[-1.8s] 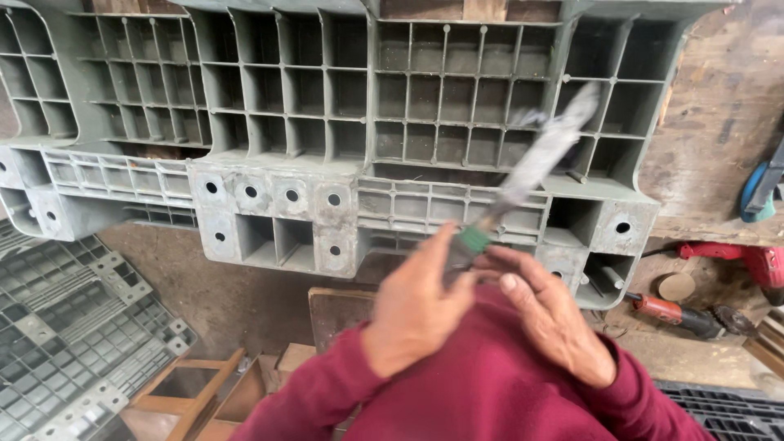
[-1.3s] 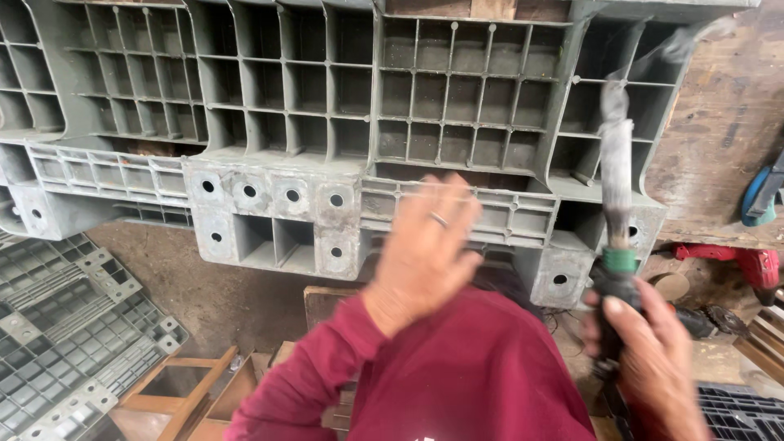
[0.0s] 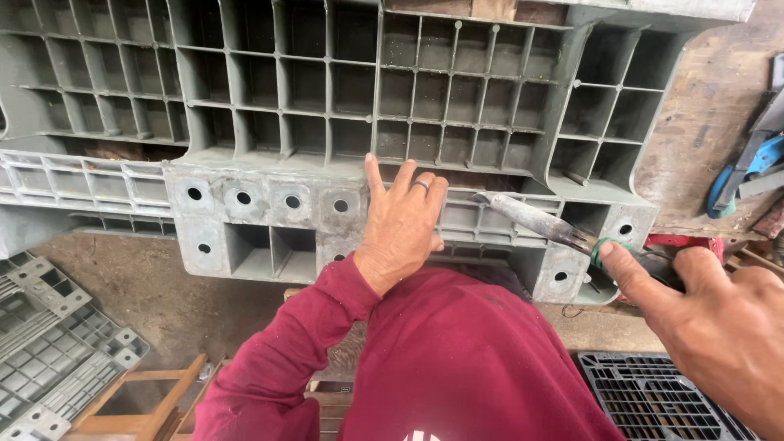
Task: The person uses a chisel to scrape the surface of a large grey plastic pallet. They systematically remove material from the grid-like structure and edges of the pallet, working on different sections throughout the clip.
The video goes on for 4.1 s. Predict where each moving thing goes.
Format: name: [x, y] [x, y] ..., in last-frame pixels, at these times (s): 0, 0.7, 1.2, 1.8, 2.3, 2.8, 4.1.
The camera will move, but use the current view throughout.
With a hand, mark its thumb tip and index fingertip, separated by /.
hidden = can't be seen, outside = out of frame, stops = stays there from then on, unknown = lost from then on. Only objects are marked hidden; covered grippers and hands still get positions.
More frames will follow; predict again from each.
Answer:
green-handled chisel-tip soldering iron: [578, 239] [580, 230] [577, 253] [564, 258] [538, 246] [499, 249] hidden
left hand: [441, 243]/[440, 179] [437, 243]/[436, 183] [435, 240]/[434, 178] [438, 241]/[434, 177] [392, 244]/[374, 219] [380, 223]/[366, 198] [266, 189]/[255, 173]
right hand: [671, 303]/[617, 250] [640, 301]/[618, 237] [614, 302]/[617, 263] [598, 302]/[599, 260] [548, 310]/[548, 283] [518, 307]/[533, 252] unknown

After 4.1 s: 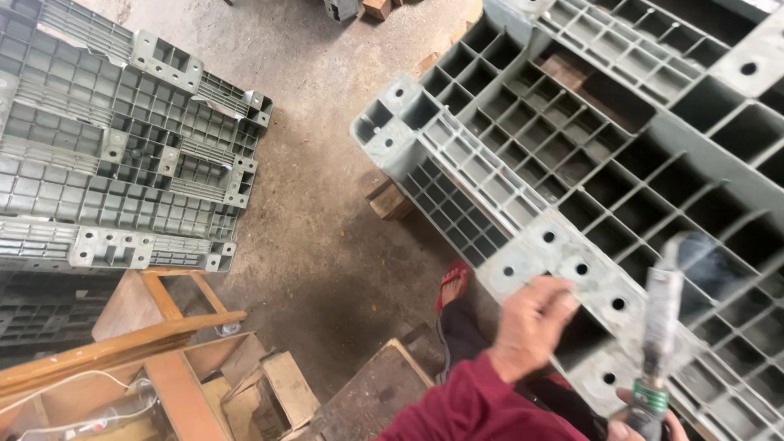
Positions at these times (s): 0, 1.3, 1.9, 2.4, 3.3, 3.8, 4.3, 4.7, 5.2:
green-handled chisel-tip soldering iron: hidden [535, 268] [591, 434] outside [588, 431] [499, 371] outside outside outside
large grey plastic pallet: [625, 184] [625, 184] [610, 305] [639, 317] [571, 225] [586, 277] [631, 247] [673, 284] [702, 324]
left hand: [564, 303]/[564, 289] [461, 217]/[469, 243] [480, 256]/[493, 272] [496, 321]/[501, 281] [488, 243]/[471, 265] [491, 182]/[466, 189] [523, 156]/[498, 154] outside outside

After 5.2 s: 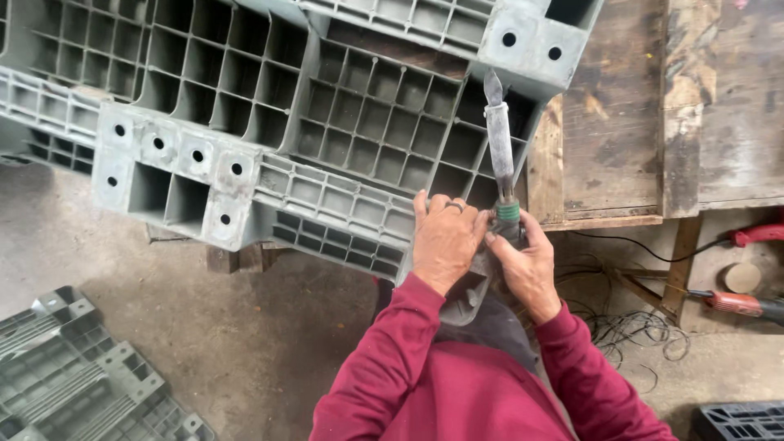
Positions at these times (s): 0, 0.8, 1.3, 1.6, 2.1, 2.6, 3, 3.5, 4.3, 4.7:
green-handled chisel-tip soldering iron: [505, 184] [435, 274] [525, 147] [507, 94] [490, 61] [414, 210] [346, 268] [484, 327] [585, 207] [643, 188]
large grey plastic pallet: [282, 104] [283, 143] [264, 165] [269, 146] [247, 95] [221, 101] [192, 152] [175, 178] [210, 162] [224, 162]
left hand: [485, 217]/[473, 220] [368, 302]/[360, 308] [354, 205]/[350, 200] [343, 182]/[354, 189] [438, 102]/[406, 117] [342, 224]/[323, 217] [280, 264]/[265, 277] [272, 276]/[246, 260] [435, 129]/[437, 131] [422, 106]/[432, 124]
right hand: [491, 236]/[501, 211] [436, 322]/[440, 295] [514, 197]/[529, 174] [500, 148]/[514, 119] [488, 117]/[504, 88] [413, 258]/[424, 229] [352, 320]/[355, 290] [482, 382]/[499, 347] [591, 270]/[607, 228] [620, 252]/[633, 221]

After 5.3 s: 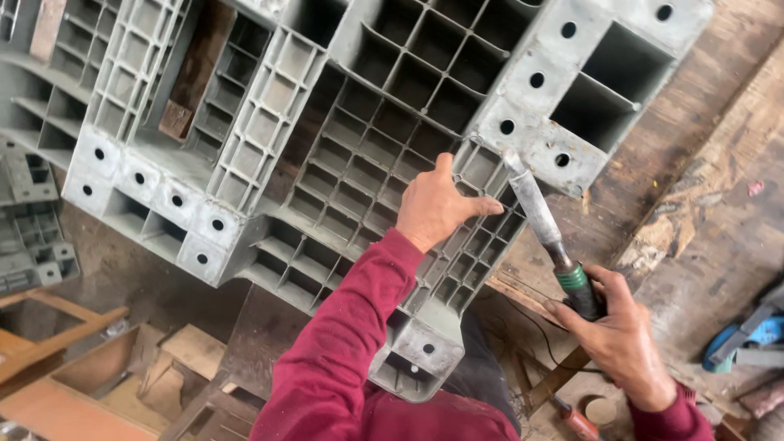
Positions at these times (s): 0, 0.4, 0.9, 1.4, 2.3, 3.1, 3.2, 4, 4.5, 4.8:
green-handled chisel-tip soldering iron: [557, 251] [556, 230] [556, 227] [568, 218] [556, 202] [559, 200] [563, 202] stops
left hand: [500, 205]/[451, 176] [504, 201]/[457, 179] [506, 200]/[458, 176] [509, 207]/[452, 169] [495, 204]/[439, 168] stops
right hand: [552, 307]/[586, 267] [578, 272]/[593, 242] [579, 264]/[594, 234] [588, 254]/[602, 224] [583, 235]/[591, 198] [581, 235]/[593, 201] [587, 238]/[597, 206] [592, 232]/[601, 201] stops

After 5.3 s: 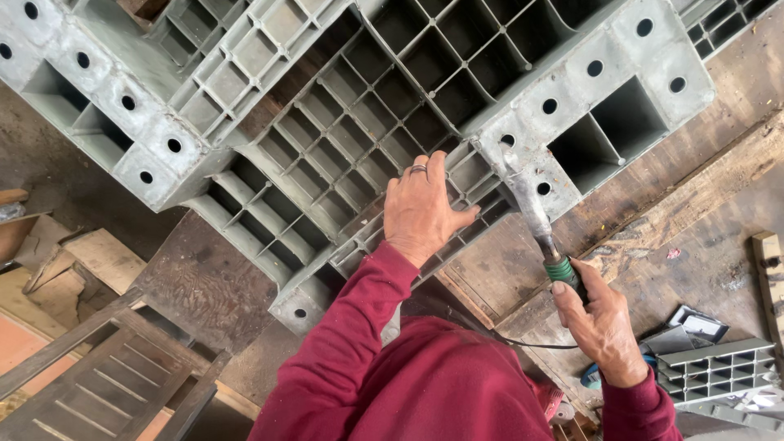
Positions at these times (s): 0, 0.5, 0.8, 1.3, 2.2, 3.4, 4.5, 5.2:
green-handled chisel-tip soldering iron: [546, 245] [535, 243] [535, 243] [533, 240] [536, 255] [525, 249] [506, 257] [504, 253]
right hand: [556, 284]/[562, 260] [549, 283]/[555, 262] [547, 281]/[558, 261] [544, 277]/[562, 252] [546, 290]/[553, 270] [533, 286]/[548, 265] [508, 294]/[531, 268] [506, 287]/[532, 264]

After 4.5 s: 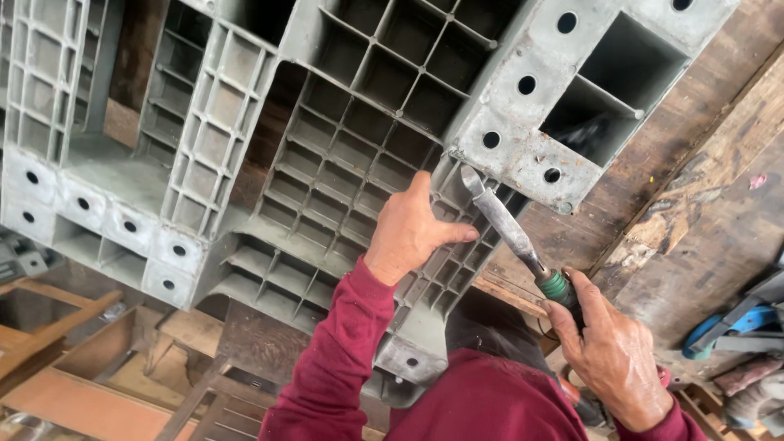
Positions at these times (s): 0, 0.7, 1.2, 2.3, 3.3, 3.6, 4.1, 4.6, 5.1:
right hand: [549, 306]/[569, 269] [544, 298]/[570, 263] [543, 299]/[569, 265] [551, 305]/[575, 266] [548, 296]/[572, 257] [546, 294]/[573, 255] [558, 313]/[582, 270] [555, 309]/[577, 271] [561, 302]/[584, 260]

